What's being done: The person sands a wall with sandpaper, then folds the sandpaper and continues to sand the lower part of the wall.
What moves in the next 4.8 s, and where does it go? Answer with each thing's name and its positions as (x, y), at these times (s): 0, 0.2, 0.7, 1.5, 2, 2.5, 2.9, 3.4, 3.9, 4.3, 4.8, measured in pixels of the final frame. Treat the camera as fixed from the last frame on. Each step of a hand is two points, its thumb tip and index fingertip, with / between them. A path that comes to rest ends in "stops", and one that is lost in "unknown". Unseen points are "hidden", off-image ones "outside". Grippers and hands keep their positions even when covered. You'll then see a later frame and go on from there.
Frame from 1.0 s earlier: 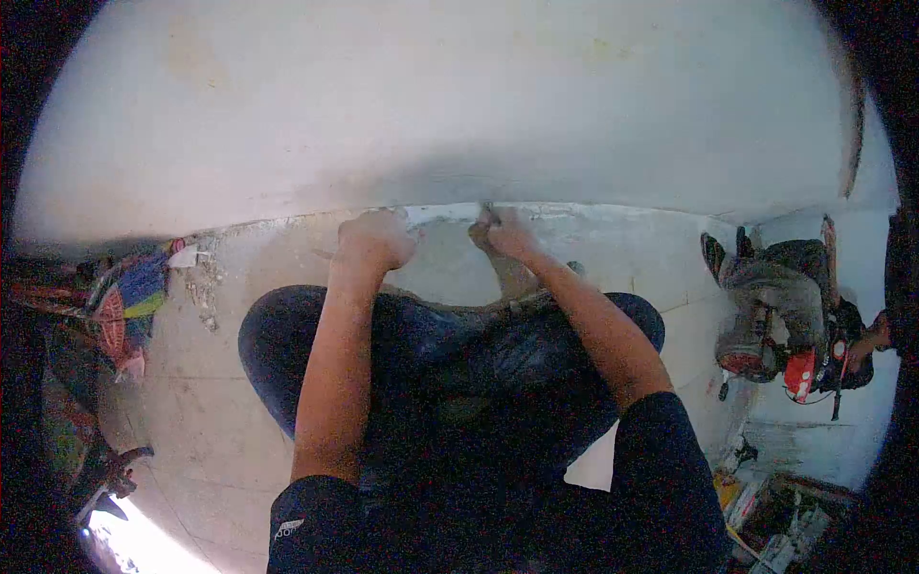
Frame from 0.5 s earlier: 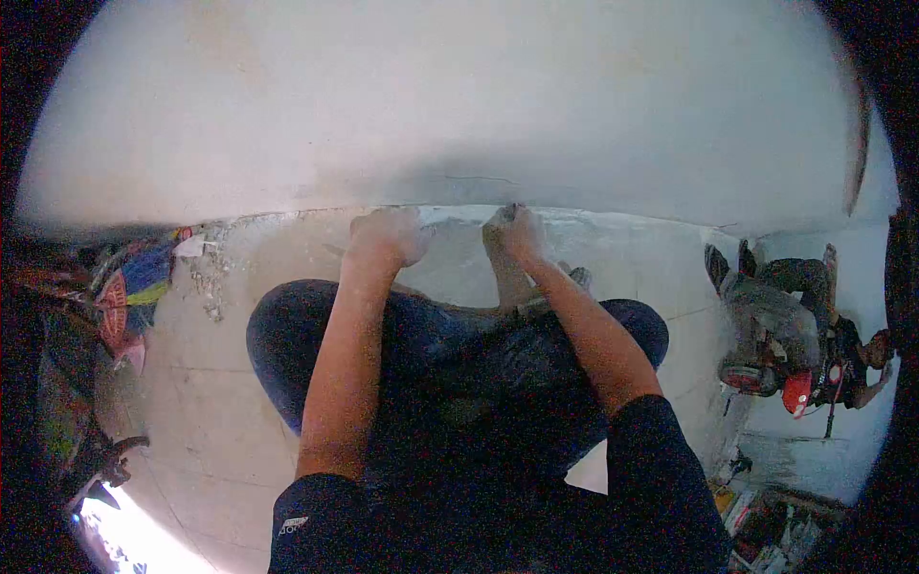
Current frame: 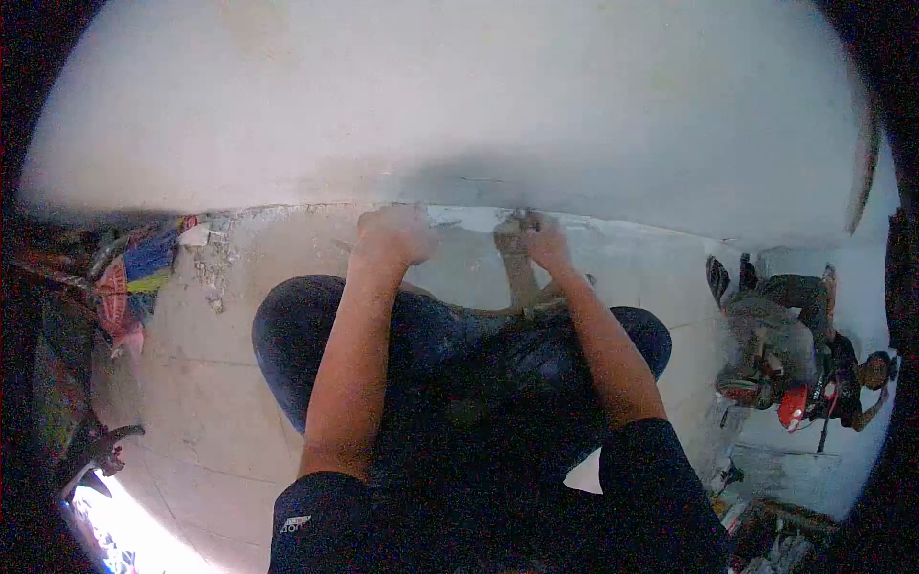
small piece of sandpaper: (528, 221) (527, 220) (537, 215) (496, 230) (521, 232) (523, 234) (520, 232) (503, 226) (803, 221) (804, 220) (865, 274)
left hand: (426, 224)/(416, 218) (428, 221)/(419, 215) (426, 213)/(418, 210) (428, 239)/(420, 231) (427, 239)/(421, 233) (431, 241)/(423, 229) (423, 240)/(417, 231) (424, 245)/(406, 235) (428, 267)/(423, 259) (428, 268)/(434, 244) (443, 293)/(448, 266)
right hand: (519, 225)/(524, 217) (520, 224)/(533, 211) (522, 229)/(531, 207) (482, 246)/(498, 219) (509, 247)/(520, 229) (511, 260)/(518, 245) (496, 243)/(517, 224) (503, 237)/(512, 220) (777, 247)/(790, 229) (767, 233)/(807, 216) (820, 250)/(864, 265)

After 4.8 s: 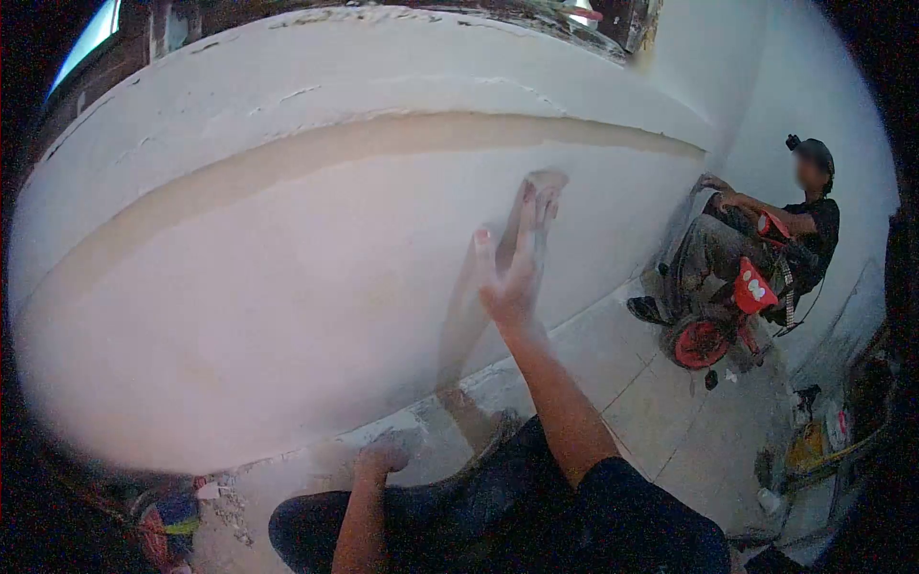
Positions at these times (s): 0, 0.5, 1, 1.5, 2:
small piece of sandpaper: (544, 187) (542, 217) (524, 239) (491, 201) (510, 162)
left hand: (404, 452)/(399, 434) (395, 460)/(391, 446) (398, 449)/(396, 441) (406, 431)/(404, 427) (409, 418)/(408, 415)
right hand: (488, 227)/(539, 185) (484, 253)/(537, 204) (480, 270)/(519, 226) (451, 244)/(492, 197) (483, 188)/(497, 160)

